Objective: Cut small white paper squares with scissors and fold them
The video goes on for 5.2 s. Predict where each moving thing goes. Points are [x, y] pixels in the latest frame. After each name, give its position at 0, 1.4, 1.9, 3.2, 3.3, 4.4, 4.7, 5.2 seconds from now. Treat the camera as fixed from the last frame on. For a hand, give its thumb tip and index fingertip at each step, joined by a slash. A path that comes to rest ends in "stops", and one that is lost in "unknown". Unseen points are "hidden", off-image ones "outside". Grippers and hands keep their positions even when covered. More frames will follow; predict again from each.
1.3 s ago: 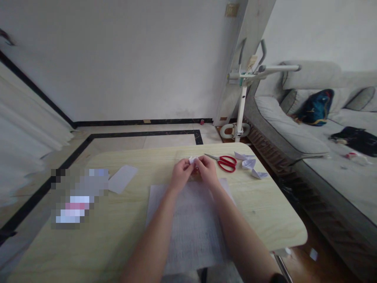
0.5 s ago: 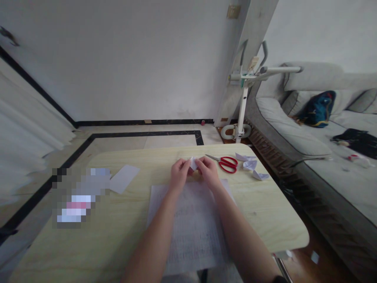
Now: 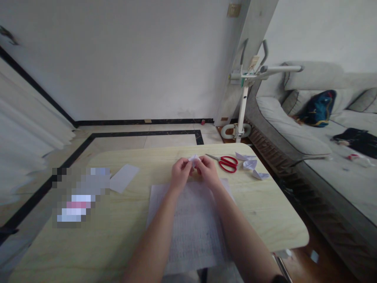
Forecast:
left hand: [193, 162]/[192, 167] [191, 160]/[192, 163] [195, 161]/[195, 166] [195, 162]/[196, 164] [194, 161]/[195, 163] [192, 160]/[193, 164] [194, 161]/[195, 166] [198, 166]/[198, 158]

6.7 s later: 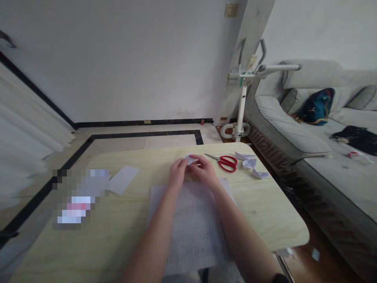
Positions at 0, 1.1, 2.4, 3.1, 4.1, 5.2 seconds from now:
right hand: [191, 166]/[189, 157] [190, 164]/[189, 161] [196, 158]/[194, 160] stops

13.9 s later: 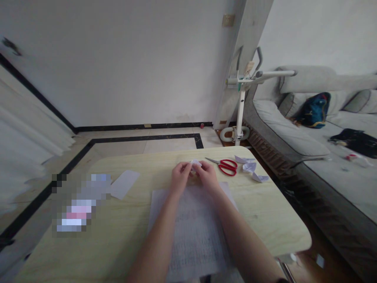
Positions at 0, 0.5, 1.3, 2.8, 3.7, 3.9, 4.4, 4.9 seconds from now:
left hand: [192, 163]/[193, 167] [191, 163]/[192, 167] [193, 164]/[193, 169] [192, 164]/[193, 168] [193, 166]/[193, 158] [193, 165]/[193, 159] [193, 162]/[195, 164] [198, 164]/[199, 171]

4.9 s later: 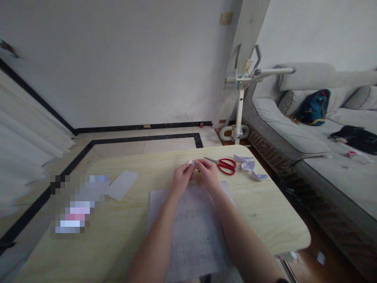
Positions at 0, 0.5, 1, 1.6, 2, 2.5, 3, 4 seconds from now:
left hand: [195, 164]/[196, 171] [195, 164]/[196, 171] [191, 164]/[193, 168] [190, 163]/[193, 166] [190, 163]/[192, 164] [190, 163]/[193, 164] [191, 163]/[193, 164] [185, 165]/[190, 168]

